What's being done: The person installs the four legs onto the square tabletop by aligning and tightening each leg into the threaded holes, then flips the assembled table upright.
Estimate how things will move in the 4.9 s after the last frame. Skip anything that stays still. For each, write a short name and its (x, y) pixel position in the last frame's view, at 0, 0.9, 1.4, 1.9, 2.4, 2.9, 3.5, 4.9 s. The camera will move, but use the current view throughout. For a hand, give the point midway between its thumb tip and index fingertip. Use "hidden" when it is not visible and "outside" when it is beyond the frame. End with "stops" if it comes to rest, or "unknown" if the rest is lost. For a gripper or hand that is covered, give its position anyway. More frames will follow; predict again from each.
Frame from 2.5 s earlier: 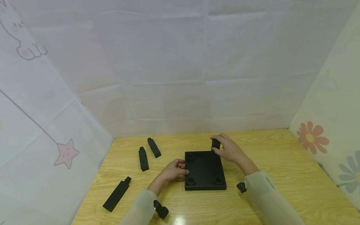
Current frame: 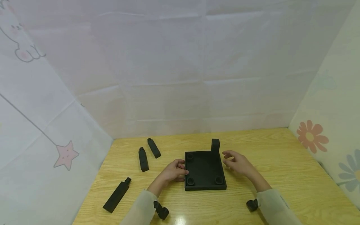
left hand: (182, 167) (182, 167) (182, 167) (182, 166) (169, 162) (150, 153) (140, 154) (141, 158)
right hand: (219, 157) (215, 160) (214, 162) stops

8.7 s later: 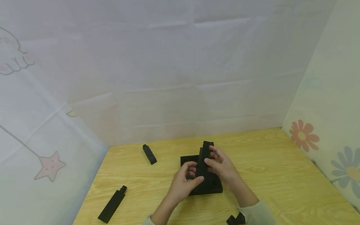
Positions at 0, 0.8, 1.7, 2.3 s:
black table leg with threaded tip: (202, 161) (207, 161) (208, 156) (207, 149)
left hand: (195, 170) (184, 169) (174, 167) (177, 170)

